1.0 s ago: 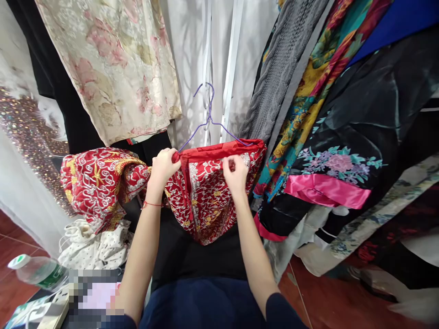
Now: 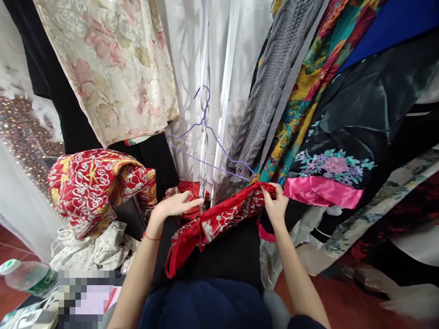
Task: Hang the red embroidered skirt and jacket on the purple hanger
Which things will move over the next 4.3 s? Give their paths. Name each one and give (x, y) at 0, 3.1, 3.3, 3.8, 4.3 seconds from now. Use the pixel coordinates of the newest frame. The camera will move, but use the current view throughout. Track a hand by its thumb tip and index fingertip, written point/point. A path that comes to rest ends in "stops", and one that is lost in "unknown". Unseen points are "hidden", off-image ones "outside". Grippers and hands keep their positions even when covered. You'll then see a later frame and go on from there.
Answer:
red embroidered skirt: (219, 219) (102, 196) (105, 196) (84, 193) (96, 145)
left hand: (201, 201)/(194, 198) (40, 256)/(36, 258) (67, 231)/(66, 237) (22, 243)/(45, 230) (130, 204)/(118, 189)
right hand: (264, 187)/(265, 185) (88, 223)/(95, 225) (92, 222)/(93, 225) (60, 222)/(63, 220) (128, 147)/(123, 142)

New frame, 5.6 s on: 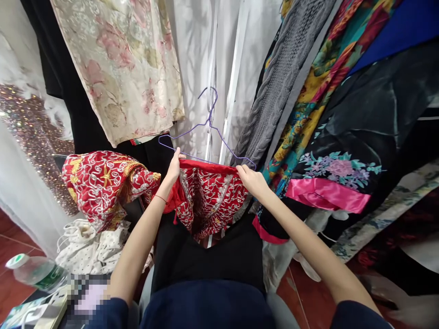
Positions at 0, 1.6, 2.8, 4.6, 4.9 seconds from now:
red embroidered skirt: (209, 198) (214, 204) (215, 200) (209, 190) (209, 186)
left hand: (181, 148)/(185, 159) (196, 157)/(198, 159) (194, 203)/(189, 202) (176, 141)/(171, 145) (174, 149)/(178, 145)
right hand: (242, 173)/(237, 169) (254, 186)/(249, 188) (224, 152)/(225, 155) (216, 161)/(215, 146) (194, 154)/(195, 152)

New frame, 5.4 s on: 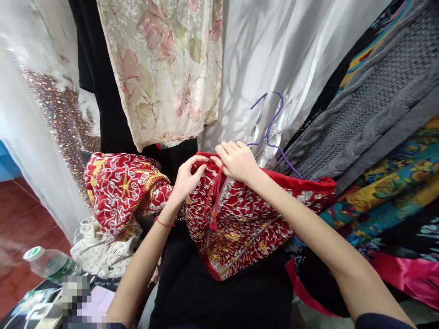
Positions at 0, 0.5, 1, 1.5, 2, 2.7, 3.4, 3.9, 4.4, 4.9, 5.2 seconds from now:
red embroidered skirt: (244, 218) (246, 211) (242, 208) (250, 206) (248, 207) (248, 207) (248, 205) (248, 205) (248, 205) (250, 206) (251, 207)
left hand: (207, 165)/(210, 162) (207, 165)/(211, 160) (207, 160)/(206, 155) (206, 188)/(208, 186) (214, 201)/(210, 202) (216, 197)/(216, 201) (215, 194)/(215, 198) (217, 193)/(216, 198) (216, 194)/(215, 198) (216, 193)/(214, 197) (218, 187)/(214, 192)
right hand: (210, 156)/(214, 154) (218, 166)/(229, 167) (208, 157)/(214, 149) (215, 153)/(219, 158) stops

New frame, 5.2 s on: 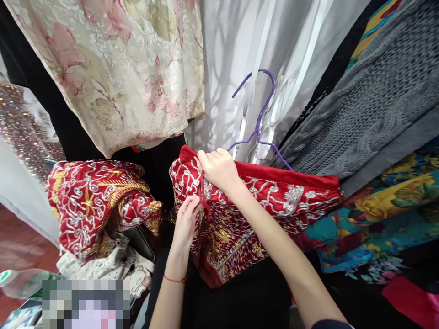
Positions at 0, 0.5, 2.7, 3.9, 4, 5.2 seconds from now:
red embroidered skirt: (239, 219) (238, 220) (237, 216) (240, 213) (240, 214) (239, 210)
left hand: (199, 197)/(197, 202) (204, 190)/(205, 194) (194, 200)/(196, 201) (193, 207)/(194, 202) (193, 207)/(194, 203) (193, 210)/(195, 205)
right hand: (196, 155)/(201, 163) (193, 160)/(200, 165) (193, 202)/(193, 198) (197, 199)/(196, 199) (197, 200)/(196, 200) (199, 211)/(197, 205)

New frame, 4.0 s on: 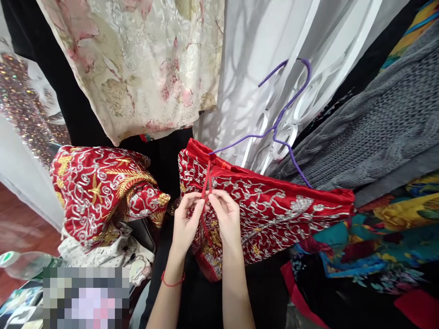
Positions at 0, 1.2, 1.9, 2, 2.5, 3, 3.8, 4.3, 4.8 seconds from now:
red embroidered skirt: (254, 212) (252, 208) (253, 207) (252, 207) (251, 207) (249, 203) (255, 205) (256, 205) (255, 210)
left hand: (204, 201)/(204, 197) (204, 205)/(205, 200) (201, 193)/(202, 190) (197, 191)/(202, 186) (198, 191)/(200, 180) (211, 195)/(208, 179) (212, 193)/(212, 182) (221, 209)/(216, 200) (211, 204)/(216, 215)
right hand: (209, 195)/(207, 194) (210, 207)/(208, 200) (211, 198)/(210, 198) (212, 200)/(212, 200) (214, 200)/(207, 201) (213, 192)/(210, 197) (209, 193)/(215, 198) (232, 201)/(228, 209) (236, 211)/(233, 216)

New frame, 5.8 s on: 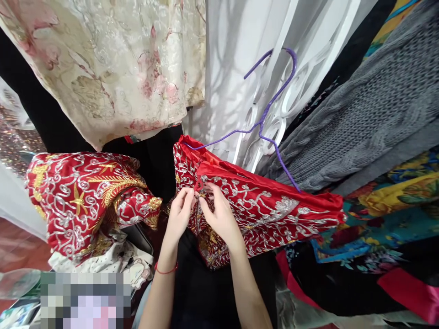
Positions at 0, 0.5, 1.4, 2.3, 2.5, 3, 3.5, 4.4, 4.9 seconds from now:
red embroidered skirt: (248, 210) (253, 212) (250, 215) (245, 213) (243, 214) (242, 216) (242, 218) (241, 220) (241, 213)
left hand: (195, 191)/(199, 197) (162, 158)/(165, 170) (197, 167)/(199, 170) (191, 161)/(195, 162) (189, 163)/(193, 166) (209, 185)/(206, 182) (187, 161)/(188, 162) (173, 151)/(175, 152) (189, 148)/(194, 147)
right hand: (202, 200)/(201, 186) (232, 173)/(221, 183) (206, 172)/(200, 176) (218, 153)/(214, 162) (207, 166)/(204, 170) (204, 176)/(195, 177) (218, 172)/(213, 171) (228, 177)/(223, 179) (302, 185)/(305, 202)

